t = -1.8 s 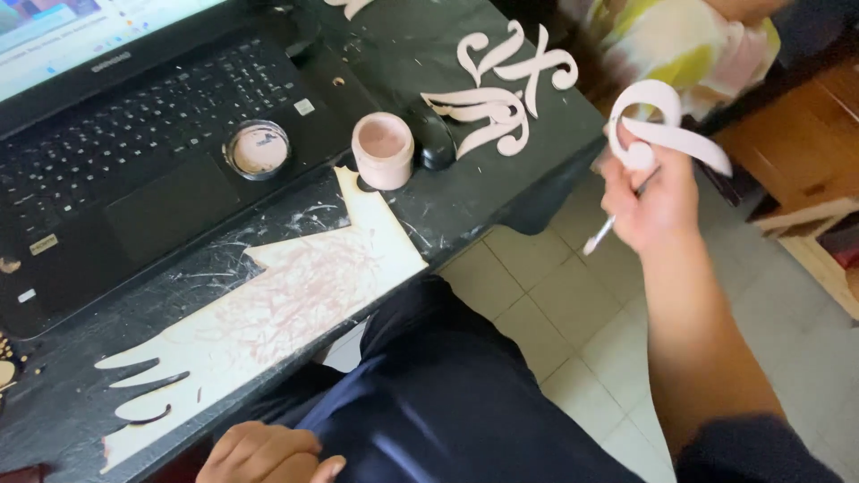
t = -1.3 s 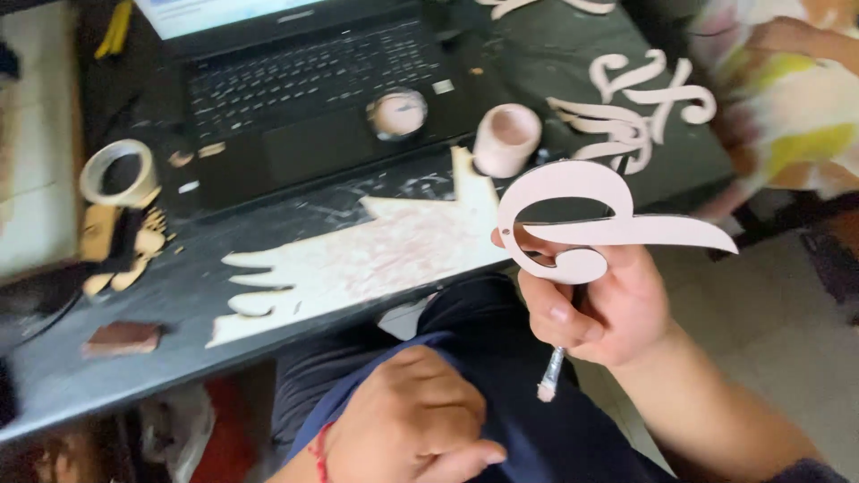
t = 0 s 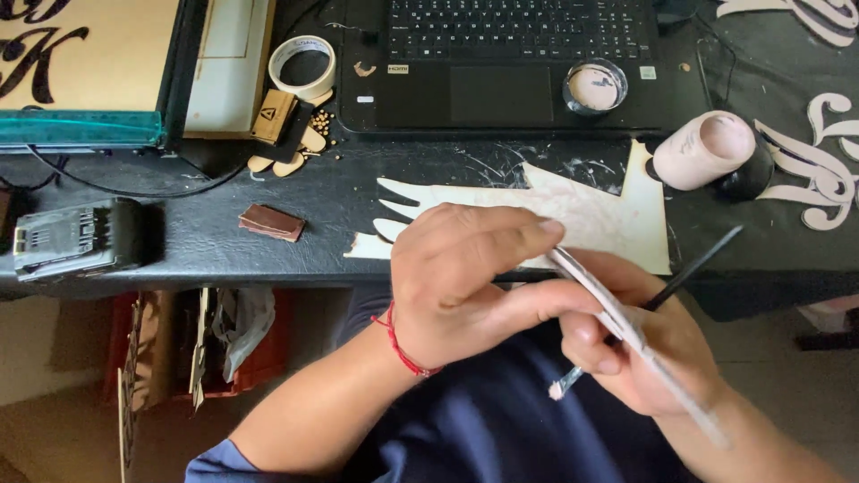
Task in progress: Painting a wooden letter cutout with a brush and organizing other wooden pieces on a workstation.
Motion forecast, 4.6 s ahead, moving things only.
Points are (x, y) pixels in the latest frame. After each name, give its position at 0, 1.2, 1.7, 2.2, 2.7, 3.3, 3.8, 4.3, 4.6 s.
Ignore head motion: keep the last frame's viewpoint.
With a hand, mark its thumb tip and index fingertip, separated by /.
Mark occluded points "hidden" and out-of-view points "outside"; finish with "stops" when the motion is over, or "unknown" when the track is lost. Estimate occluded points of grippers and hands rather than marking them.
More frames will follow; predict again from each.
pale pink wooden letter P: (627, 334) (624, 300) (620, 304) (595, 292) (589, 267) (564, 227) (608, 231) stops
black-handled paintbrush: (650, 307) (722, 334) (713, 334) (718, 331) (727, 322) (831, 333) outside outside outside
left hand: (592, 304)/(552, 235) (545, 333)/(527, 272) (542, 329)/(526, 292) (522, 298)/(508, 295) (541, 329)/(543, 348) (515, 254)/(498, 269) (558, 232)/(533, 244) (556, 244)/(559, 225) (560, 243)/(566, 231)
right hand: (615, 309)/(551, 256) (655, 320)/(687, 235) (645, 318)/(680, 237) (625, 308)/(660, 230) (613, 274)/(653, 200) outside/(841, 279) outside/(850, 303) outside (857, 142)/outside

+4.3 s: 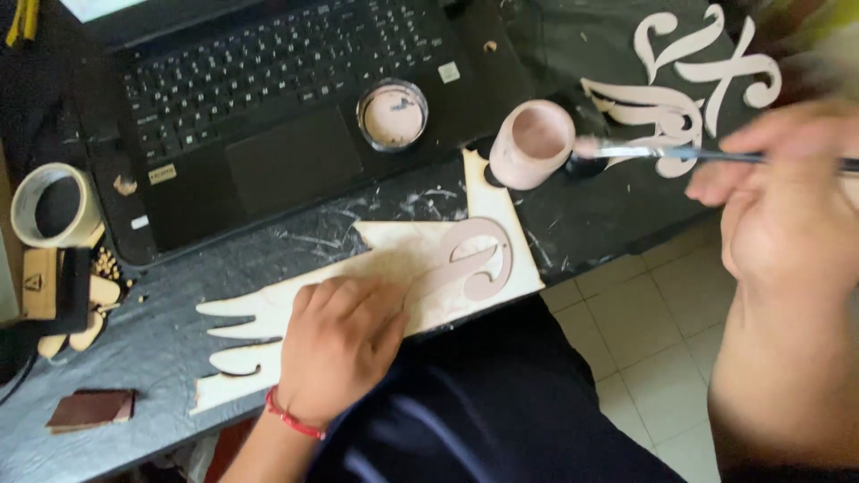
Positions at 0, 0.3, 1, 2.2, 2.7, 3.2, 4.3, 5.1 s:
black-handled paintbrush: (752, 158) (717, 110) (622, 87) (578, 210) (545, 212) (545, 229) (527, 241) (555, 208)
left hand: (402, 316)/(397, 293) (404, 315)/(406, 299) (403, 306)/(412, 294) (400, 303)/(407, 292) (396, 309)/(400, 304) (394, 308)/(395, 310) stops
right hand: (824, 122)/(765, 138) (647, 119)/(656, 100) (555, 101)/(578, 94) (548, 207)/(555, 203) (502, 211)/(517, 214) (498, 224)/(514, 221) (490, 243)/(501, 239) (497, 213)/(498, 211)

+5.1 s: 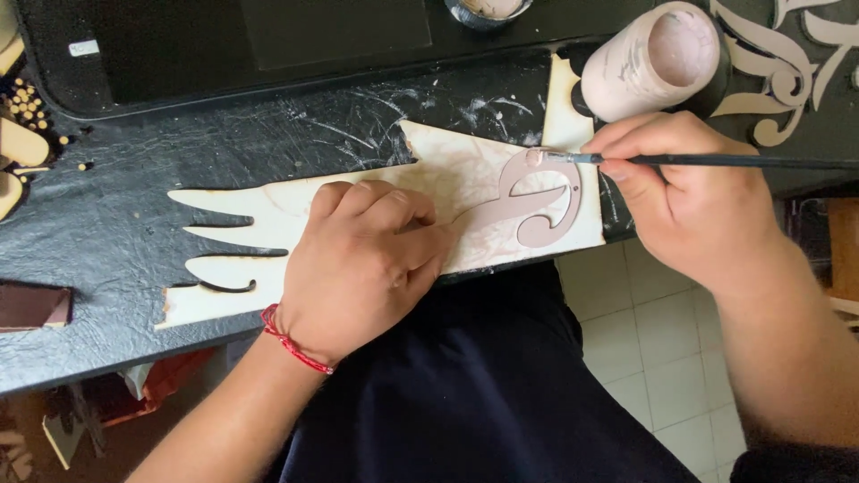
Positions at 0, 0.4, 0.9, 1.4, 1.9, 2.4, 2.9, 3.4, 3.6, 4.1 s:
black-handled paintbrush: (698, 160) (697, 149) (686, 174) (704, 137) outside (834, 2) outside outside outside (747, 137)
left hand: (449, 241)/(442, 247) (448, 244)/(436, 253) (441, 248)/(441, 251) (447, 244)/(436, 253) (452, 243)/(444, 254) (449, 249)/(455, 247) (449, 246)/(463, 236) (452, 246)/(462, 237) (456, 242)/(457, 239) (455, 237)/(451, 245)
right hand: (608, 152)/(610, 149) (601, 156)/(594, 151) (578, 182)/(578, 184) (609, 143)/(610, 141) (813, 60)/(824, 80) (741, 21)/(768, 14) (722, 24)/(764, 14) outside outside (710, 126)/(703, 130)

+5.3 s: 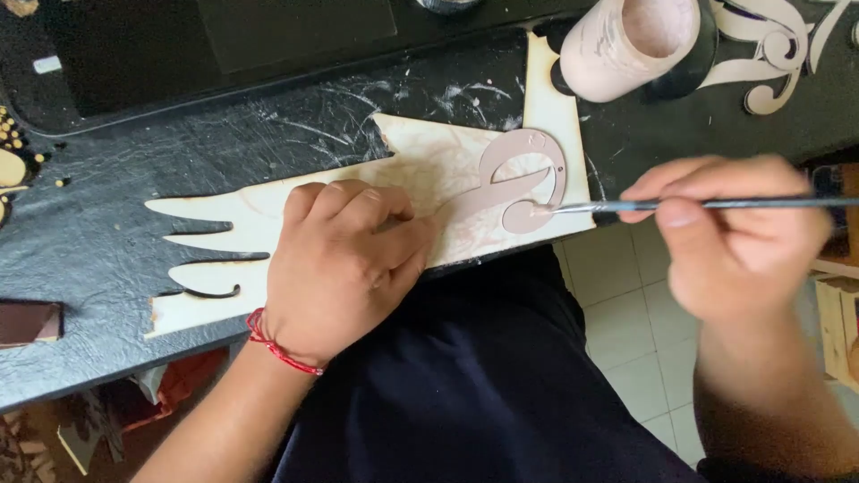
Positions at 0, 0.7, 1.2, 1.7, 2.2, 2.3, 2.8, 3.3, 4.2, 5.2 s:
black-handled paintbrush: (711, 204) (694, 260) (692, 269) (693, 257) (684, 276) (692, 269) (696, 288) (633, 310) (651, 312) (709, 252)
right hand: (661, 199)/(661, 193) (637, 242)/(645, 237) (638, 245)/(640, 243) (621, 231)/(625, 229) (602, 247)/(611, 243) (620, 244)/(626, 237) (629, 260)/(642, 248) (591, 276)/(601, 276) (592, 273)/(605, 269) (652, 235)/(659, 233)

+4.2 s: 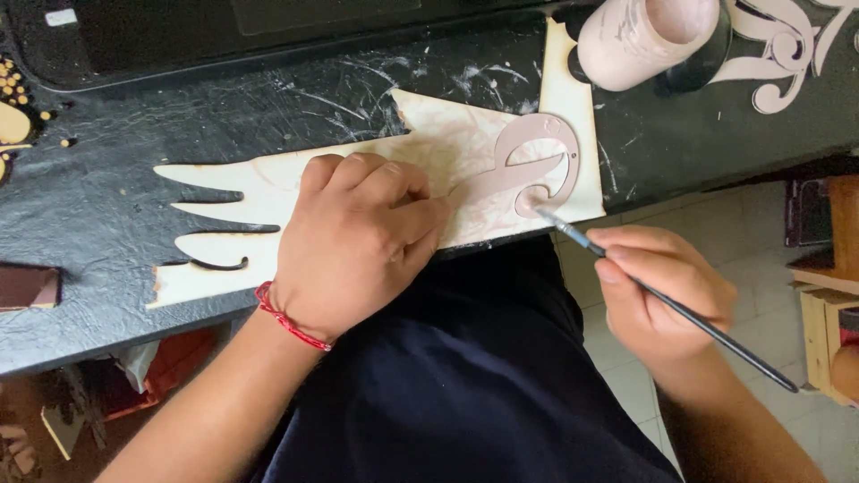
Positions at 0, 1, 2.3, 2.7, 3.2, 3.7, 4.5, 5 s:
black-handled paintbrush: (662, 297) (719, 239) (692, 216) (686, 204) (690, 220) (703, 200) (694, 182) (706, 184)
right hand: (603, 258)/(616, 255) (663, 222)/(670, 220) (652, 213)/(675, 205) (654, 200)/(676, 194) (624, 214)/(643, 209) (672, 180)/(690, 191) (658, 165)/(683, 170) (678, 163)/(688, 180)

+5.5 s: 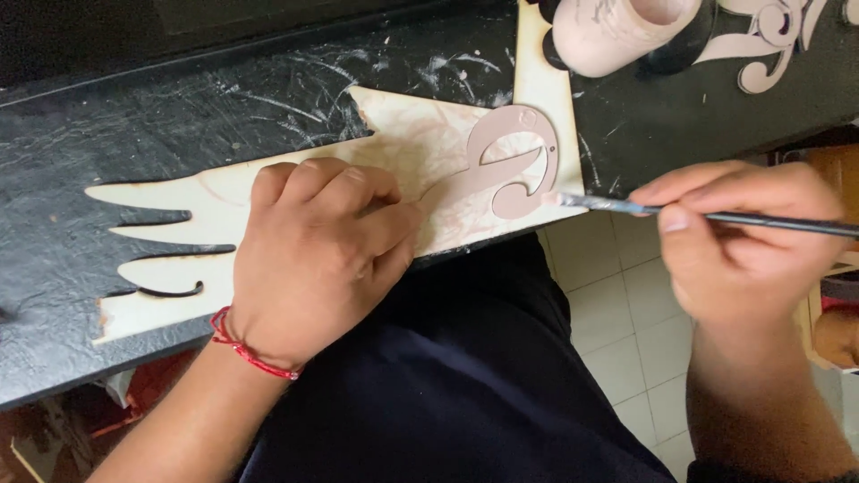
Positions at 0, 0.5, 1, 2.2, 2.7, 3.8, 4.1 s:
black-handled paintbrush: (722, 217) (731, 172) (725, 160) (717, 244) (724, 247) (689, 315) (706, 287)
right hand: (667, 196)/(690, 203) (664, 145)/(674, 162) (654, 135)/(673, 149) (632, 208)/(667, 207) (653, 213)/(679, 212) (593, 269)/(605, 274) (626, 236)/(637, 244)

